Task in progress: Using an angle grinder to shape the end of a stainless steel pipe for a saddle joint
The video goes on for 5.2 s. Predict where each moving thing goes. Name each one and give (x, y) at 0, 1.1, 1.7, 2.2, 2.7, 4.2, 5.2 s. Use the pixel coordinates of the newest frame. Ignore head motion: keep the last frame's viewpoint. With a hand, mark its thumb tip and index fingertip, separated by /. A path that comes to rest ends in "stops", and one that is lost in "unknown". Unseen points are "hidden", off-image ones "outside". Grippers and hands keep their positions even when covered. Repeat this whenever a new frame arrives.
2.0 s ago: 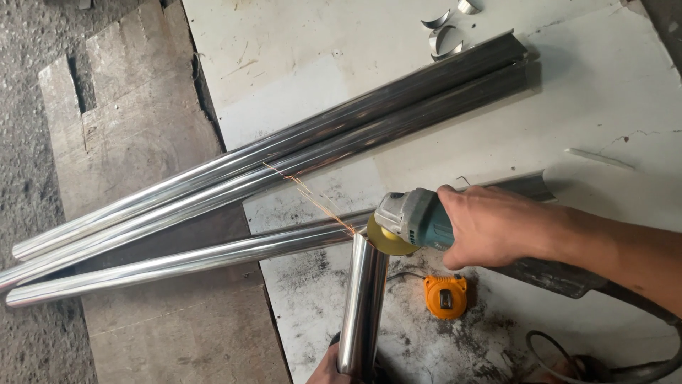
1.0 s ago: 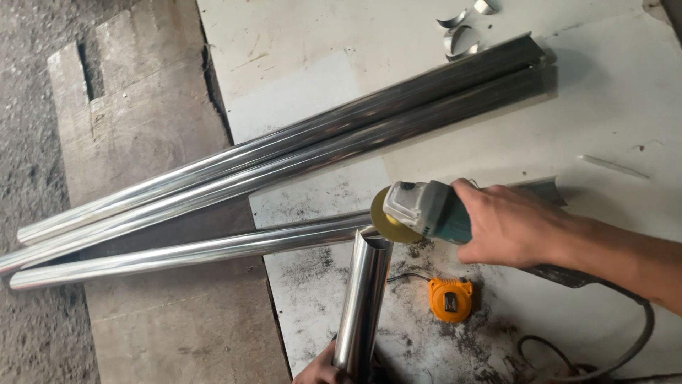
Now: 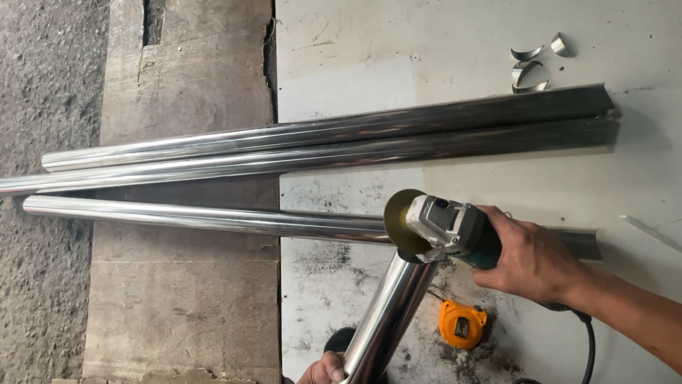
teal corded angle grinder: (469, 235) (472, 237) (472, 233) (498, 218) (505, 240) (500, 248) (499, 243)
right hand: (478, 276)/(469, 212) (483, 277)/(473, 213) (483, 273)/(474, 210) (514, 260)/(509, 211) (519, 279)/(521, 248) (511, 287)/(514, 255) (516, 281)/(516, 246)

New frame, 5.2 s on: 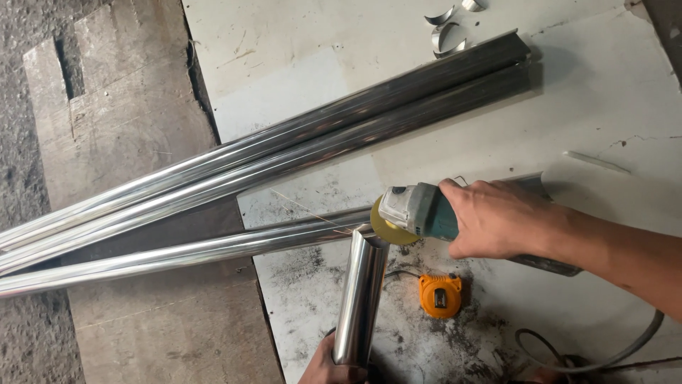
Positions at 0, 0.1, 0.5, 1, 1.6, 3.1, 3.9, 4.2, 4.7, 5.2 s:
teal corded angle grinder: (439, 215) (439, 212) (440, 221) (440, 224) (441, 225) (423, 210) (416, 211) (417, 212) (417, 215) (426, 198)
left hand: (368, 364)/(358, 333) (363, 368)/(349, 336) (368, 367)/(366, 341) (367, 364)/(368, 340) (370, 364)/(369, 337) outside/(340, 375) outside/(330, 367) outside/(331, 367) outside/(336, 363) (354, 368)/(362, 339)
right hand: (461, 249)/(456, 215) (462, 245)/(454, 208) (459, 254)/(454, 214) (457, 261)/(454, 231) (453, 263)/(448, 192) (443, 248)/(426, 193) (437, 249)/(416, 192) (438, 248)/(417, 192) (438, 248)/(415, 187) (444, 234)/(421, 175)

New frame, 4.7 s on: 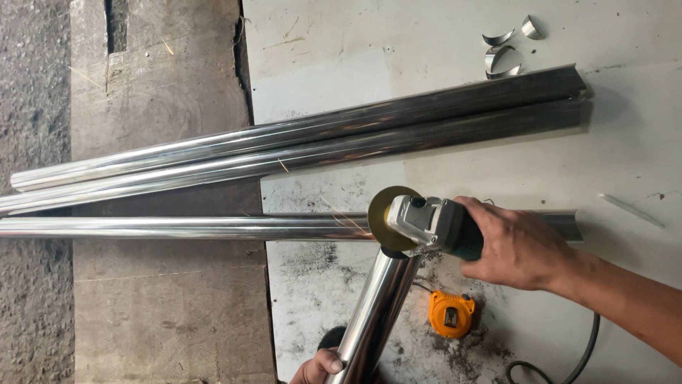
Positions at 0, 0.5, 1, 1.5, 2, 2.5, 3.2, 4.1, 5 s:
teal corded angle grinder: (451, 228) (465, 213) (479, 234) (480, 237) (484, 223) (477, 232) (477, 237) (478, 240) (473, 241)
notched stainless steel pipe: (374, 317) (379, 306) (366, 301) (368, 297) (369, 300) (373, 301) stops
left hand: (314, 379)/(342, 362) (359, 369)/(366, 341) (362, 363)/(346, 335) (367, 360)/(365, 337) (366, 365)/(367, 344) (368, 367)/(370, 348) (377, 359)/(367, 333) (377, 364)/(372, 341) (378, 363)/(375, 338)
right hand: (468, 265)/(453, 201) (477, 252)/(463, 189) (495, 272)/(499, 238) (493, 274)/(496, 239) (499, 261)/(503, 229) (492, 273)/(491, 236) (497, 273)/(495, 236) (498, 278)/(496, 242) (483, 281)/(485, 232)

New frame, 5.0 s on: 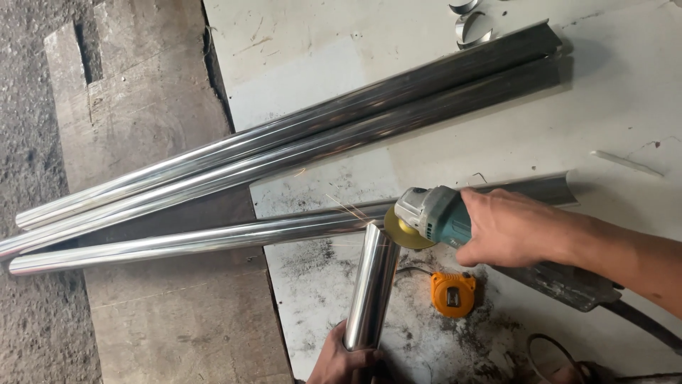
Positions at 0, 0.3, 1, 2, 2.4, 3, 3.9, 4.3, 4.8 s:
left hand: (378, 353)/(377, 328) (382, 353)/(372, 330) (373, 353)/(376, 331) (378, 354)/(377, 336) (377, 350)/(357, 320) (376, 351)/(360, 326) (376, 353)/(371, 330) (378, 355)/(377, 339) (376, 353)/(371, 331)
right hand: (467, 259)/(468, 208) (468, 262)/(471, 214) (470, 264)/(481, 240) (467, 262)/(467, 215) (459, 259)/(459, 192) (471, 257)/(468, 216) (471, 255)/(470, 214) (463, 264)/(462, 197) (463, 263)/(467, 233)

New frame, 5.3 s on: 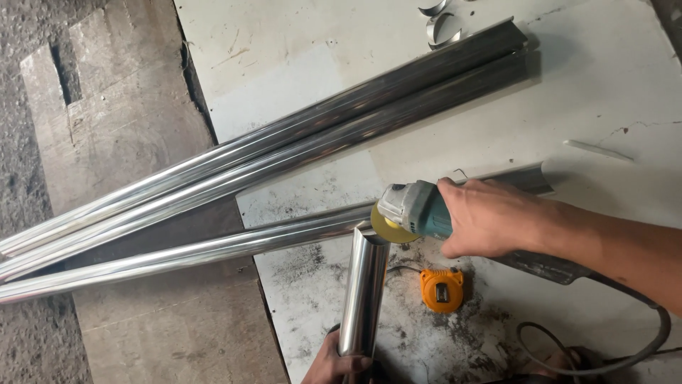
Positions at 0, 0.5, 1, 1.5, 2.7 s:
left hand: (369, 357)/(369, 340) (361, 357)/(355, 335) (364, 358)/(367, 341) (364, 355)/(360, 331) (366, 354)/(353, 328)
right hand: (456, 249)/(455, 216) (454, 236)/(452, 200) (451, 243)/(444, 206) (450, 254)/(442, 197) (441, 260)/(437, 189)

